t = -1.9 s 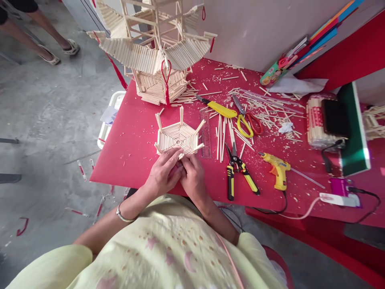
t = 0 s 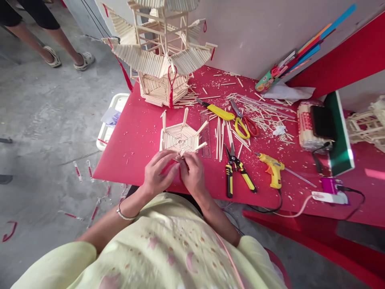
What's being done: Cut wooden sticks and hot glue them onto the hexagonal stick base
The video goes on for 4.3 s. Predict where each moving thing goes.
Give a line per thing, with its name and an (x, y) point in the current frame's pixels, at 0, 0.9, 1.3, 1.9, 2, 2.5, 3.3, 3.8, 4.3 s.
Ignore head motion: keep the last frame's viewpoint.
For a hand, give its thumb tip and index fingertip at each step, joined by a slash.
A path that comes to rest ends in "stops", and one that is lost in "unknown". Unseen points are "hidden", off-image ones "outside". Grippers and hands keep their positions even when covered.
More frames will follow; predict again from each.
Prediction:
left hand: (176, 166)/(177, 155) (169, 157)/(169, 149) (169, 155)/(169, 148) (184, 164)/(187, 149) (188, 162)/(190, 151) (186, 157)/(190, 157) stops

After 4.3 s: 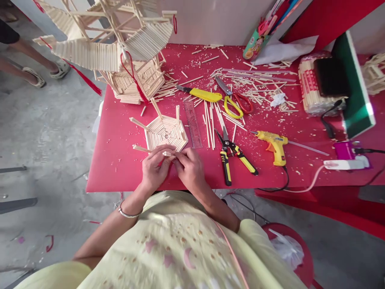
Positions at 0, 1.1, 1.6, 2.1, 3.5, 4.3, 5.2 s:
yellow hot glue gun: (275, 143) (275, 143) (275, 143) hidden (195, 150) stops
right hand: (175, 158)/(171, 153) (179, 158)/(178, 144) (258, 152)/(259, 143) unknown

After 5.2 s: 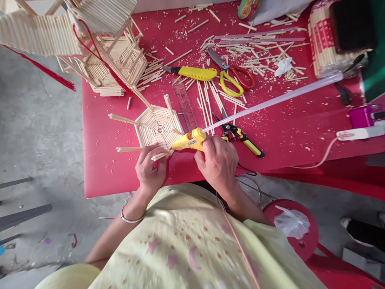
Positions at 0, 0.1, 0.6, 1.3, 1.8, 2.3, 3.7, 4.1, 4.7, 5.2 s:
hexagonal stick base with upright posts: (159, 129) (159, 129) (159, 129) (159, 129) (158, 130) (159, 130) (160, 132) (159, 132) (159, 133) (152, 134)
yellow hot glue gun: (192, 140) (190, 141) (192, 143) (192, 144) (193, 145) (192, 147) (194, 151) (244, 139) (276, 121) (271, 126)
right hand: (204, 150)/(201, 137) (203, 150)/(200, 137) (205, 153)/(201, 139) (205, 153)/(202, 141) (205, 153)/(202, 141) (204, 153)/(202, 141) (206, 158)/(206, 147) (244, 151)/(252, 142) (271, 132)/(276, 132) (164, 166)/(158, 151)

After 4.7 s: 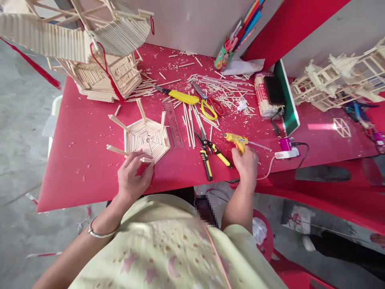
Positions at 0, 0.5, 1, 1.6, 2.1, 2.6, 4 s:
right hand: (235, 148)/(239, 149) (151, 169)/(147, 155) (149, 164)/(144, 155) stops

